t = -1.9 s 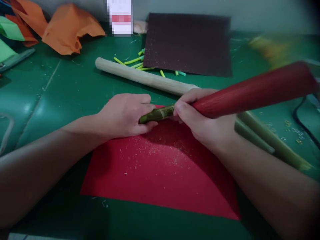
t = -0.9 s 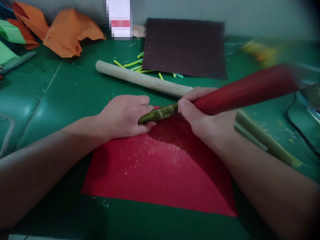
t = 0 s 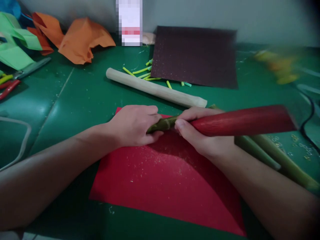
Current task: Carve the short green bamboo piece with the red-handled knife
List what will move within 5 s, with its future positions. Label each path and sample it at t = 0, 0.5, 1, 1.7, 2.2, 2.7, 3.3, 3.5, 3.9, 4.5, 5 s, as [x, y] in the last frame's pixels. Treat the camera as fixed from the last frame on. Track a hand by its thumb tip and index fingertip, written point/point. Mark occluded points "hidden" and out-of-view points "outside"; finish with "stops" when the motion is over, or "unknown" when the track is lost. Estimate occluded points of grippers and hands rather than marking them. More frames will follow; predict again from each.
red-handled carving knife: [238, 122] [258, 118] [257, 123] [255, 119] [249, 120] [247, 130] [252, 130] [254, 129] [253, 130] [253, 135] [250, 135]
short green bamboo piece: [163, 125] [169, 122] [170, 122] [166, 123] [168, 124] [167, 129] [166, 128] [166, 127] [166, 127] [167, 125] [168, 125]
left hand: [160, 131]/[156, 124] [160, 131]/[158, 123] [159, 130]/[158, 123] [160, 130]/[163, 116] [159, 125]/[165, 116] [162, 133]/[165, 122] [162, 133]/[166, 120] [161, 131]/[163, 120] [160, 132]/[162, 121] [144, 122]/[148, 122] [147, 122]/[148, 125]
right hand: [172, 120]/[177, 129] [186, 114]/[189, 124] [187, 114]/[188, 125] [191, 102]/[189, 115] [196, 109]/[196, 121] [188, 117]/[185, 126] [191, 113]/[190, 123] [191, 115]/[190, 123] [190, 116]/[188, 123] [189, 118]/[189, 130] [189, 119]/[190, 130]

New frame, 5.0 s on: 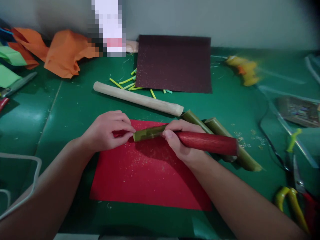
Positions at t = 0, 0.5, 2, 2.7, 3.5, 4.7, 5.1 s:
left hand: [133, 132]/[135, 133] [131, 132]/[134, 134] [131, 136]/[133, 139] [133, 136]/[135, 139] [133, 142]/[135, 142] [136, 137]/[137, 140] [134, 130]/[133, 133]

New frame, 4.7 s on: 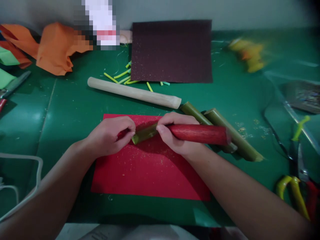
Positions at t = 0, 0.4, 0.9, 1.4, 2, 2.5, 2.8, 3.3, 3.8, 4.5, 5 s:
red-handled carving knife: [196, 133] [197, 134] [196, 133] [196, 131] [193, 130] [189, 129] [188, 128] [196, 128] [204, 124] [203, 121] [205, 120]
left hand: [133, 131]/[134, 135] [130, 125]/[130, 128] [135, 137]/[136, 129] [140, 138]/[145, 128] [140, 138]/[146, 128] [140, 137]/[145, 128] [139, 137]/[145, 129] [140, 137]/[144, 129] [139, 136]/[144, 128] [141, 137]/[146, 128] [140, 135]/[144, 126]
right hand: [157, 125]/[159, 133] [157, 125]/[160, 132] [157, 125]/[159, 133] [156, 126]/[159, 136] [154, 126]/[158, 135] [152, 127]/[155, 135] [151, 127]/[155, 136] [154, 124]/[158, 133] [161, 119]/[165, 130] [161, 121]/[166, 132] [163, 118]/[166, 128]

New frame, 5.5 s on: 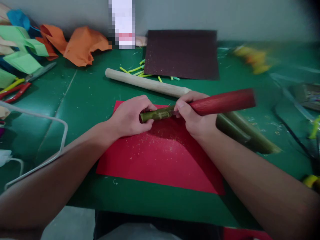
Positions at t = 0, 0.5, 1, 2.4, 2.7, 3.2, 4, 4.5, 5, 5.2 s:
red-handled carving knife: [218, 104] [207, 107] [204, 105] [209, 98] [209, 98] [208, 99] [205, 98] [211, 95] [208, 98] [204, 99]
left hand: [151, 119]/[153, 114] [152, 119]/[153, 115] [156, 119]/[151, 114] stops
right hand: [175, 102]/[177, 111] [166, 106]/[170, 115] [165, 104]/[168, 113] [169, 103]/[171, 113] [168, 101]/[170, 110] [167, 100]/[172, 111] [167, 103]/[172, 112] [168, 101]/[172, 111] [168, 101]/[173, 110] [165, 105]/[172, 113]

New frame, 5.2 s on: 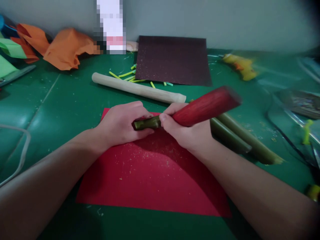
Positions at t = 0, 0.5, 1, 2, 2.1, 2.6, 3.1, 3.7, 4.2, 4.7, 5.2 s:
red-handled carving knife: [202, 108] [209, 109] [212, 108] [211, 107] [211, 109] [210, 108] [208, 108] [210, 110] [207, 109] [203, 112] [203, 112]
left hand: [151, 128]/[142, 126] [152, 129]/[145, 125] [152, 129]/[143, 125] [152, 128]/[148, 124] stops

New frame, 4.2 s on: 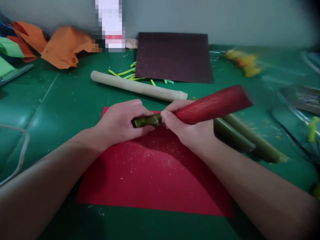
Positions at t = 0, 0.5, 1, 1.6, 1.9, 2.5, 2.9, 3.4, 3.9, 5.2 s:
red-handled carving knife: [209, 107] [205, 110] [206, 109] [208, 110] [212, 108] [217, 106] [214, 105] [214, 107] [216, 107] [212, 108]
left hand: [152, 126]/[150, 122] [153, 125]/[148, 122] [153, 126]/[149, 122] [153, 126]/[150, 122] [153, 126]/[152, 121] [152, 126]/[152, 121] [152, 127]/[151, 122] [153, 127]/[151, 121] [153, 127]/[150, 122] [152, 127]/[143, 125]

